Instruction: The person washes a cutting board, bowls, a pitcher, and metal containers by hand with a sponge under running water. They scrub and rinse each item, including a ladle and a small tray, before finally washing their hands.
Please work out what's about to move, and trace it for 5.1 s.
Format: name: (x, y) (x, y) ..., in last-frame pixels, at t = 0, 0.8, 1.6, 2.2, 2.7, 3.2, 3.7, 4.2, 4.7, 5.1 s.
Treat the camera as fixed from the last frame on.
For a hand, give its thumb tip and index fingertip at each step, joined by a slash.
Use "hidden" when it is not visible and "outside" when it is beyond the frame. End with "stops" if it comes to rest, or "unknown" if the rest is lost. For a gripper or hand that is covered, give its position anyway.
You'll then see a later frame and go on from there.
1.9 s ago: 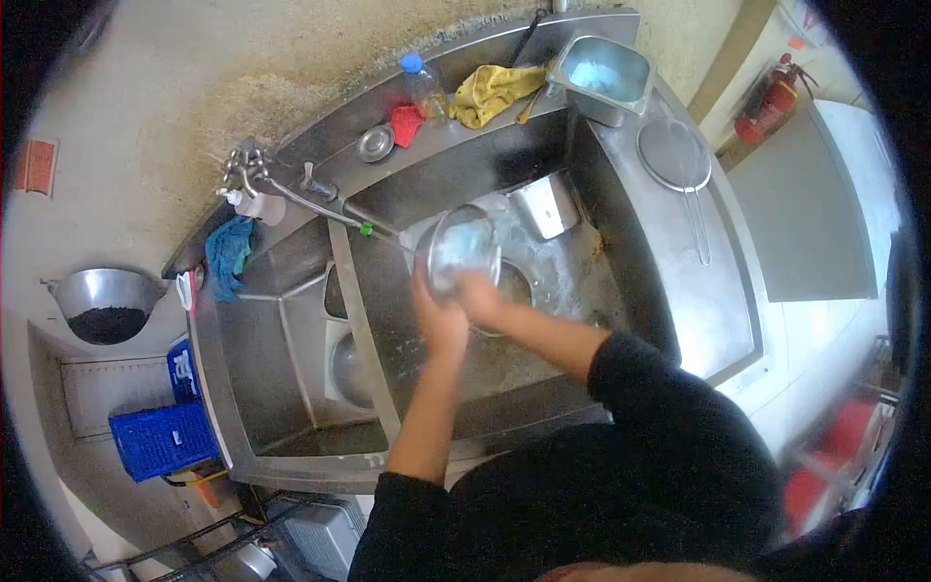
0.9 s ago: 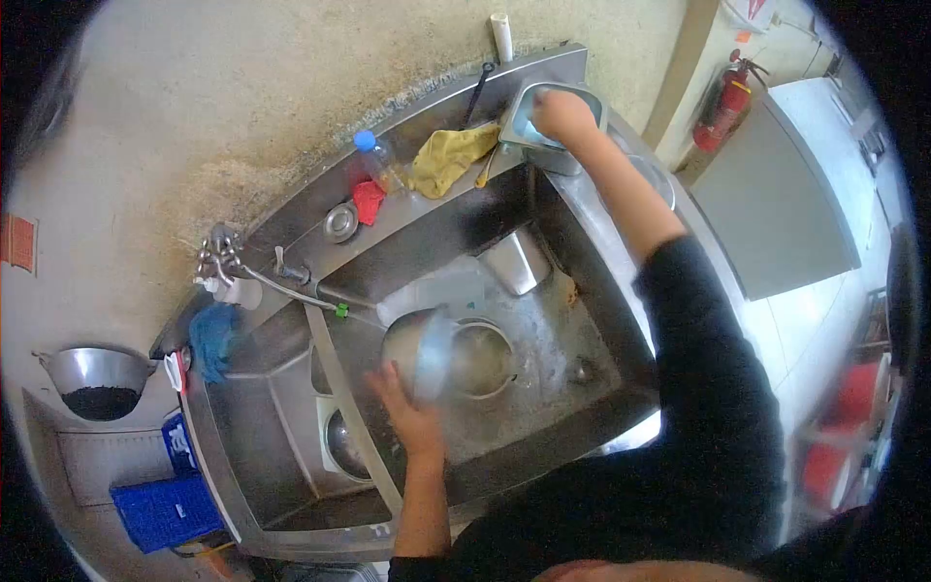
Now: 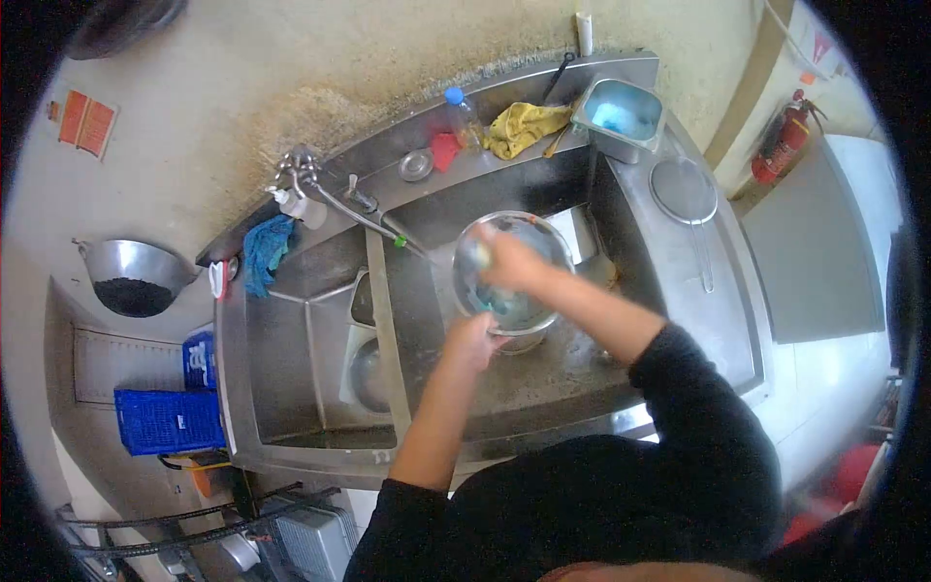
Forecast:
small steel bowl: (512, 272) (449, 301) (449, 323) (465, 316) (456, 280) (402, 279) (418, 264) (406, 289) (421, 305) (409, 287)
yellow-green sponge: (482, 255) (446, 290) (450, 296) (453, 262) (447, 275) (411, 295) (363, 329) (379, 373) hidden hidden
left hand: (486, 319)/(483, 298) (424, 366)/(398, 319) (423, 374)/(401, 325) (436, 364)/(416, 327) (421, 349)/(368, 307) (387, 347)/(337, 297) (416, 359)/(380, 310) (399, 369)/(373, 330) (376, 375)/(342, 311) (385, 352)/(350, 302)
right hand: (485, 281)/(473, 247) (455, 310)/(436, 295) (465, 315)/(445, 310) (472, 283)/(463, 255) (434, 297)/(429, 273) (424, 307)/(398, 298) (384, 336)/(357, 329) (387, 369)/(363, 365) (404, 323)/(385, 319) (411, 316)/(400, 308)

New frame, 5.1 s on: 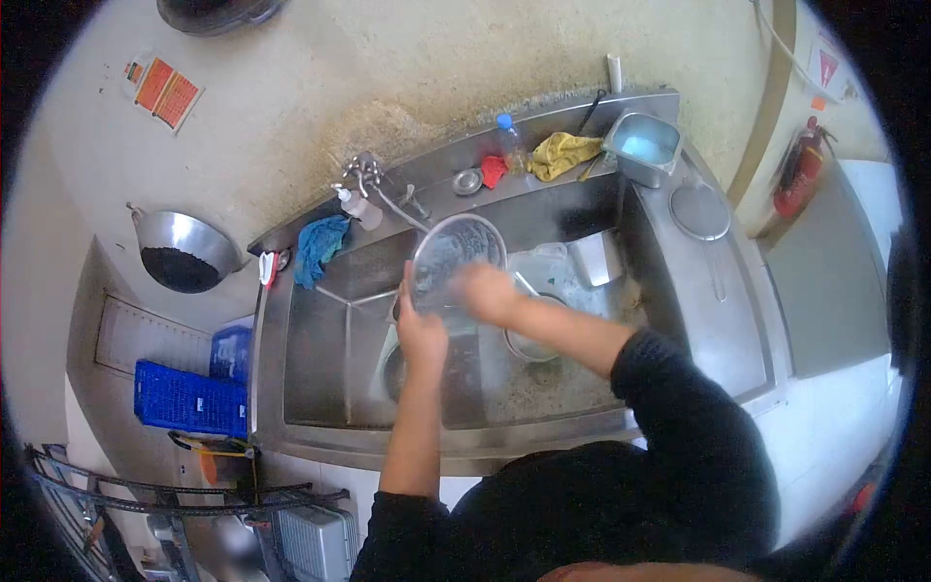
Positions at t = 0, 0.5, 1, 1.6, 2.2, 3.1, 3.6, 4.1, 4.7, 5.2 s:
small steel bowl: (458, 266) (429, 286) (403, 377) (403, 365) stops
steel bowl: (535, 332) (535, 332) (535, 332) (535, 321) (539, 312) (514, 307) (518, 319) (503, 327) (498, 288) (508, 273)
yellow-green sponge: hidden hidden hidden hidden hidden (550, 329) hidden hidden hidden (536, 310)
left hand: (433, 314)/(410, 266) (407, 321)/(383, 291) (392, 393)/(384, 388) (537, 345)/(542, 330) (523, 322)/(525, 320) (484, 333)/(503, 321) (498, 362)/(498, 356) (491, 360)/(495, 359) (492, 327)/(485, 309) (500, 330)/(478, 301)
right hand: (457, 291)/(448, 284) (500, 305)/(478, 296) (569, 360)/(561, 347) (589, 323)/(584, 312) (589, 301)/(585, 291) (516, 353)/(505, 340) (503, 326)/(487, 317) (517, 333)/(511, 329) (505, 304)/(502, 300) (512, 284)/(502, 270)

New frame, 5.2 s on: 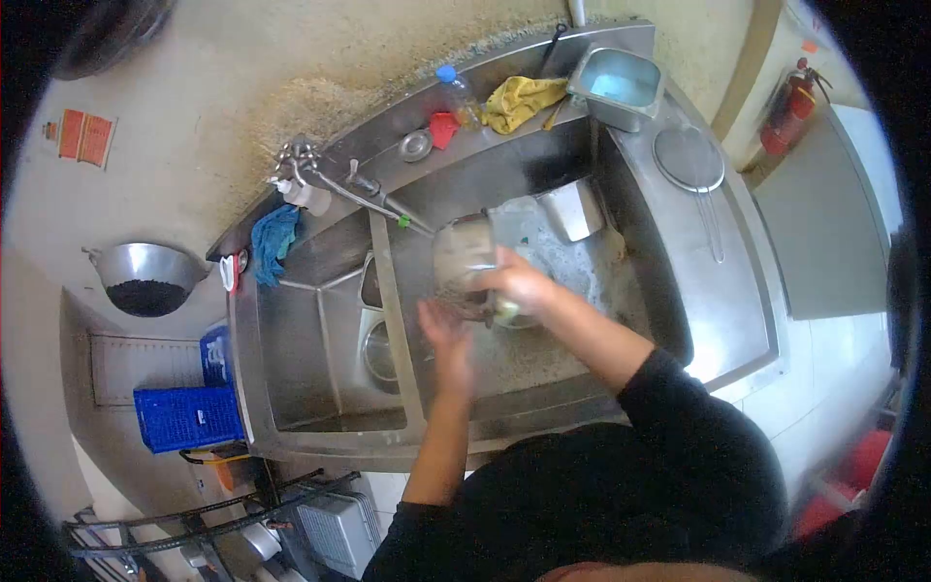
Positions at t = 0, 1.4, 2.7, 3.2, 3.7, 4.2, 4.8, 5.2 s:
steel bowl: (465, 266) (417, 285) (379, 342) (380, 353) stops
large steel mixing bowl: (521, 301) (521, 301) (521, 301) (519, 288) (514, 267) (527, 264) (497, 265) (478, 255)
yellow-green sponge: (503, 307) (391, 319) (575, 321) (589, 302) (590, 300) (509, 278) (474, 260) (440, 271)
steel wool scourer: hidden hidden (553, 311) (569, 283) (571, 282) hidden hidden hidden
left hand: (466, 329)/(437, 298) (374, 324)/(384, 303) (382, 347)/(377, 341) (504, 317)/(505, 321) (487, 285)/(474, 267) (511, 313)/(490, 285) (474, 323)/(469, 304) (468, 331)/(464, 304)
right hand: (471, 283)/(459, 262) (401, 352)/(381, 340) (555, 314)/(545, 302) (573, 290)/(564, 271) (572, 290)/(564, 272) (520, 277)/(513, 259) (484, 273)/(463, 258) (444, 283)/(430, 269)

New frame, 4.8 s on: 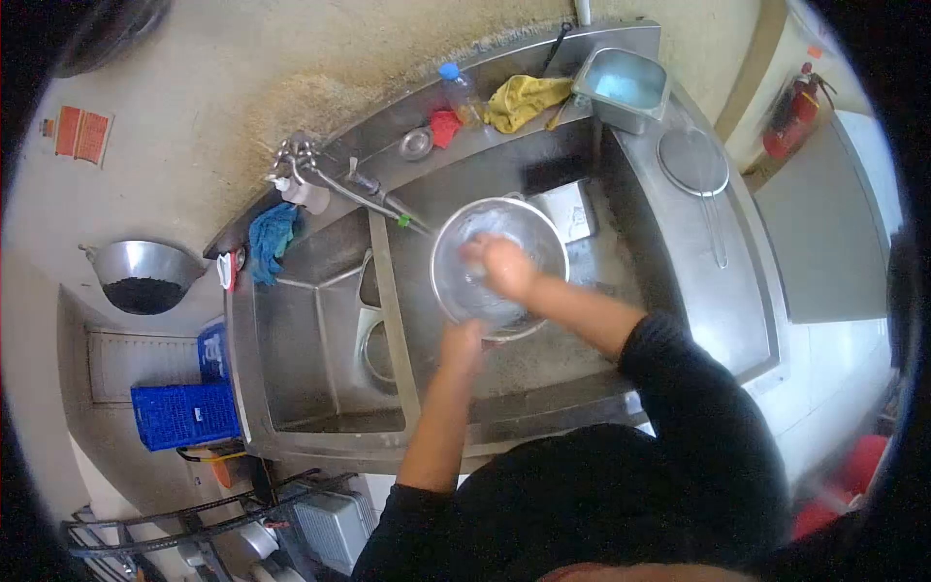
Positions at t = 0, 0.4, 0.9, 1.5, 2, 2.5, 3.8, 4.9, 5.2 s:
large steel mixing bowl: (499, 268) (480, 258) (464, 272) (439, 286) (437, 282) (459, 277) (444, 277) (473, 299) (460, 310)
yellow-green sponge: (476, 262) (442, 274) (428, 312) (463, 289) (504, 265) (518, 301) (499, 265) (438, 311) (445, 299)
left hand: (475, 326)/(469, 306) (469, 334)/(465, 307) (455, 339)/(449, 311) (410, 329)/(390, 306) (413, 334)/(381, 305) (434, 320)/(396, 294) (433, 344)/(384, 305) (450, 367)/(433, 334) (444, 372)/(429, 343)
right hand: (486, 276)/(465, 260) (445, 287)/(431, 272) (435, 311)/(419, 307) (488, 309)/(466, 316) (493, 319)/(472, 318) (495, 336)/(475, 333) (470, 296)/(451, 280) (448, 319)/(430, 310) (456, 316)/(440, 311)

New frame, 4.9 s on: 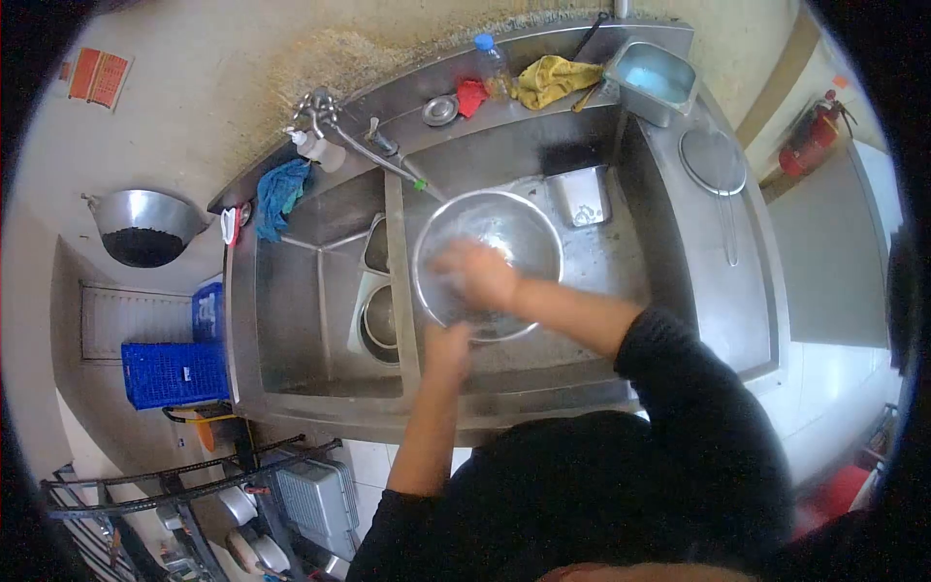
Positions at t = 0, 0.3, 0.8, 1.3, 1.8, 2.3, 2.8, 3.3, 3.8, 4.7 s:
large steel mixing bowl: (487, 265) (475, 273) (453, 262) (446, 247) (426, 272) (350, 303) (374, 311) stops
yellow-green sponge: (452, 272) (461, 261) (437, 323) (409, 285) (434, 314) (555, 219) (580, 244) (620, 257) (627, 265) (586, 110)
steel wool scourer: hidden hidden hidden hidden hidden (539, 226) (563, 247) (605, 265) (607, 261) (578, 101)
left hand: (459, 331)/(443, 296) (453, 335)/(440, 305) (455, 338)/(444, 309) (427, 322)/(394, 291) (416, 323)/(383, 295) (354, 329)/(332, 326) (437, 256)/(431, 240) (571, 268)/(564, 259) (511, 269)/(511, 269) (506, 282)/(502, 263)
right hand: (462, 281)/(445, 270) (470, 279)/(455, 272) (430, 332)/(414, 324) (414, 283)/(399, 270) (446, 310)/(422, 295) (533, 211)/(537, 199) (557, 227)/(561, 221) (601, 245)/(607, 239) (609, 238)/(607, 234) (570, 103)/(583, 94)

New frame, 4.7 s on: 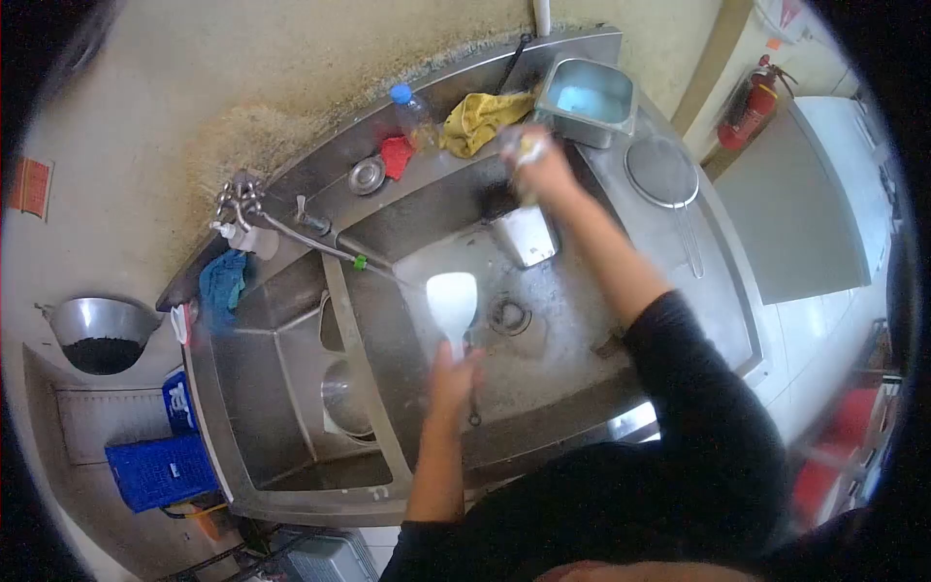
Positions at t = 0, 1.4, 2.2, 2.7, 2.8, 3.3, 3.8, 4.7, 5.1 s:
yellow-green sponge: (524, 154) (596, 83) (544, 79) (563, 87) (547, 162) (480, 304) (459, 304) (508, 285) (463, 402)
steel wool scourer: (512, 143) (582, 98) hidden hidden hidden (573, 102) stops
white rice paddle: (452, 314) (452, 309) (458, 304) (432, 302) (424, 285) (410, 284) (477, 274) (485, 365) (487, 418)
black ladle: (514, 63) (514, 63) (519, 51) (503, 40) (482, 102) hidden hidden (461, 396) hidden
black ladle: (473, 404) (473, 404) (473, 404) (473, 404) (473, 404) (444, 318) (470, 368) (446, 385) (455, 419)
left hand: (470, 357)/(462, 337) (465, 333)/(460, 327) (465, 329)/(464, 325) (452, 318)/(454, 319) (443, 292)/(450, 293) (433, 289)/(435, 292) (482, 322)/(484, 320) (471, 400)/(477, 390) (475, 419)/(460, 406)
right hand: (505, 151)/(518, 136) (591, 76)/(597, 75) (501, 84)/(496, 80) (535, 64)/(540, 56) (513, 145)/(522, 135) (458, 299)/(462, 289) (469, 298)/(452, 281) (507, 288)/(496, 270) (488, 394)/(464, 392)

